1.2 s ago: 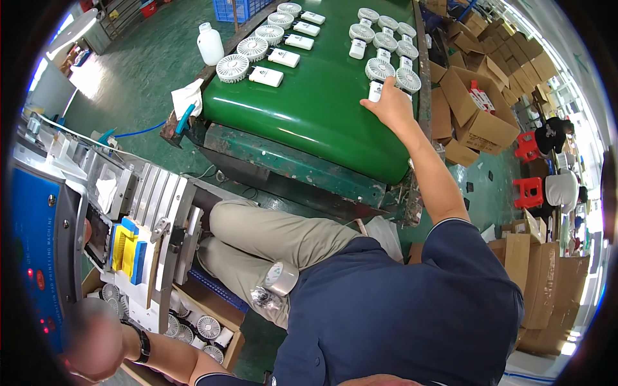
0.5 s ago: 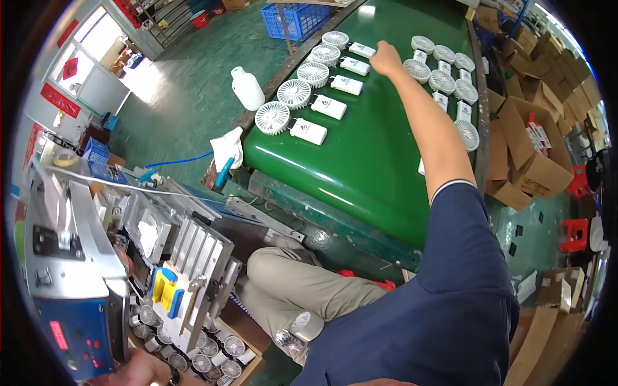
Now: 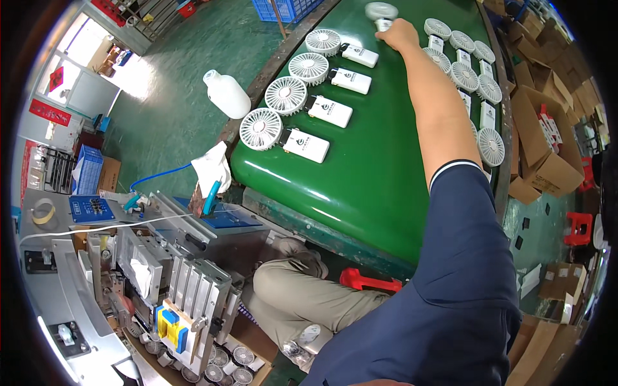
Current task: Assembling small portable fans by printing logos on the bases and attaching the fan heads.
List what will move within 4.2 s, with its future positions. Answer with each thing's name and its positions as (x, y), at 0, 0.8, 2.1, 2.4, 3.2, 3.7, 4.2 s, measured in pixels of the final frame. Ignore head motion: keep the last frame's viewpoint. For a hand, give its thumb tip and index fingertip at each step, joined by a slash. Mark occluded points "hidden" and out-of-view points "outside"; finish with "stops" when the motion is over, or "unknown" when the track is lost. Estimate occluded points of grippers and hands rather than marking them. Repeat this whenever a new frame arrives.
white portable fan: (382, 16) (413, 23) (407, 26) stops
white portable fan: (340, 48) (340, 48) (389, 17) (379, 17) stops
white portable fan: (328, 74) (328, 74) (328, 74) (328, 74) (353, 9) (355, 9) (349, 12)
right hand: (380, 36)/(390, 34) (383, 35)/(395, 34) (372, 36)/(383, 40) (367, 93)/(372, 82) (334, 22)/(349, 30) (331, 31)/(348, 40) (342, 112)/(354, 97)

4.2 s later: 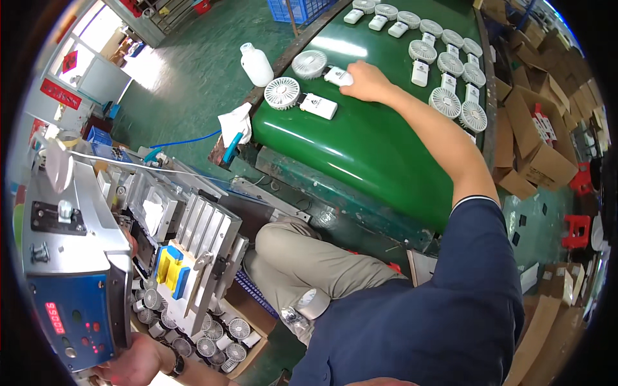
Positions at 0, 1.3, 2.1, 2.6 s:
white portable fan: (322, 69) (389, 47) stops
white portable fan: (299, 99) (307, 96) (362, 36) (356, 36)
left hand: (106, 378)/(81, 355) (118, 373)/(85, 349) (127, 381)/(93, 360) (121, 378)/(91, 358)
right hand: (347, 89)/(358, 79) (337, 111)/(346, 94) (341, 50)/(352, 57) (336, 52)/(359, 52)

